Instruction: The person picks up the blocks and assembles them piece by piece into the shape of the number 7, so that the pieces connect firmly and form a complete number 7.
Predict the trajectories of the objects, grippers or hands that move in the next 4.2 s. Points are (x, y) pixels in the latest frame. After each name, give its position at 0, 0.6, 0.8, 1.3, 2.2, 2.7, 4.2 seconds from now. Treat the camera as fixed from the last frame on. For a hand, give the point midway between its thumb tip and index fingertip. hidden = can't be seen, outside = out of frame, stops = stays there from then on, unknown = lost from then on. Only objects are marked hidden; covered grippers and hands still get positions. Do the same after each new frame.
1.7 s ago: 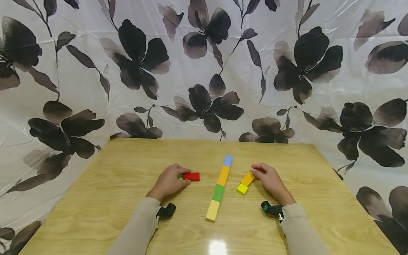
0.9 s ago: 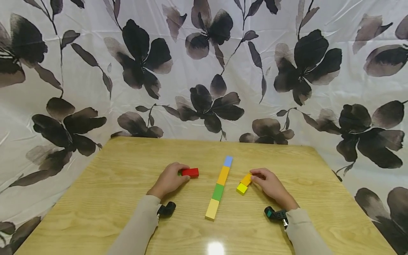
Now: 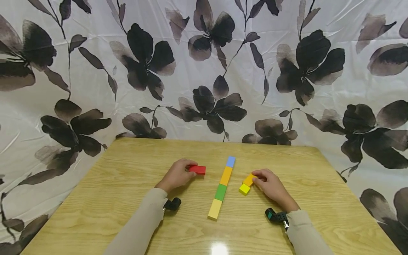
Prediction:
red rectangular block: (198, 170) (202, 168) (204, 167) (206, 165) (213, 163) (216, 163) (218, 163)
left hand: (192, 168) (196, 167) (197, 167) (200, 164) (207, 162) (210, 161) (213, 162)

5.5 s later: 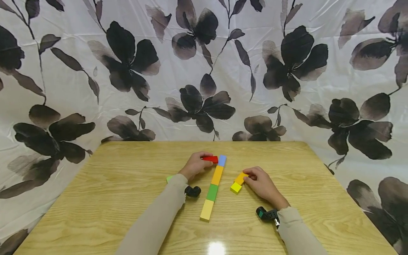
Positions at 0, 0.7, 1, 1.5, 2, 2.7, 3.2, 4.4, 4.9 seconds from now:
red rectangular block: (210, 159) (212, 154) (214, 152) (214, 151) (214, 151) (215, 152) (216, 152) (218, 152) (220, 153)
left hand: (207, 159) (208, 154) stops

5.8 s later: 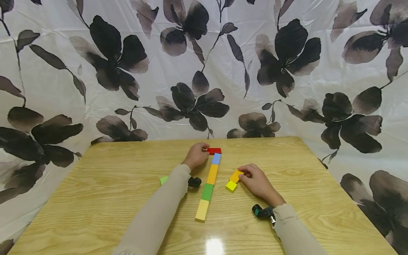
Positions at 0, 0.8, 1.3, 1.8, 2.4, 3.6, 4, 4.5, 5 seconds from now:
left hand: (203, 149) (195, 155) (184, 161) (170, 164) (159, 168) (161, 178) (161, 178) (161, 178) (162, 174)

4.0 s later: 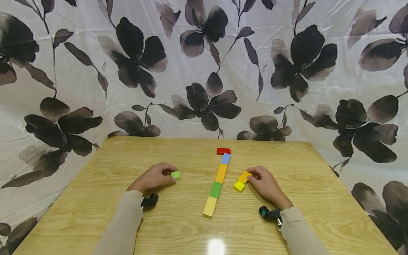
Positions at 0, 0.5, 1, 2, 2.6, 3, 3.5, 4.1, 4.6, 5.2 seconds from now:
light green cube: (175, 175) (175, 175) (177, 171) (190, 166) (192, 162) (197, 159) (200, 155) (202, 154) (206, 154) (209, 152)
left hand: (172, 174) (172, 174) (173, 169) (186, 164) (188, 160) (192, 158) (196, 155) (197, 154) (202, 152) (204, 150)

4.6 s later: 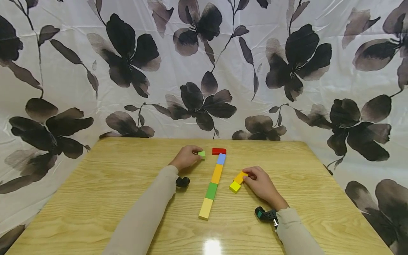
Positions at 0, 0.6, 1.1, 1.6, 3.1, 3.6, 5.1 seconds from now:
light green cube: (201, 154) (204, 153) (205, 153) (207, 152) (209, 150) (209, 150) hidden
left hand: (197, 153) (199, 151) (201, 151) (201, 151) (203, 148) (202, 148) (209, 152)

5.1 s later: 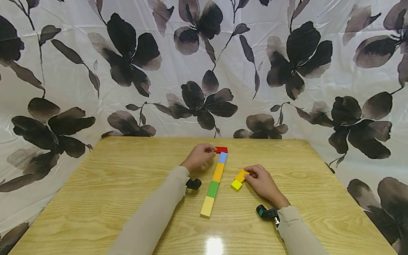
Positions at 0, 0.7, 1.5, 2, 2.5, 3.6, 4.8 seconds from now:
bright yellow cube: (237, 185) (237, 185) (237, 185) (237, 185) (237, 186) (236, 182) (232, 173)
left hand: (210, 152) (224, 162) (231, 177) (232, 183) (232, 185) (231, 181) (226, 172)

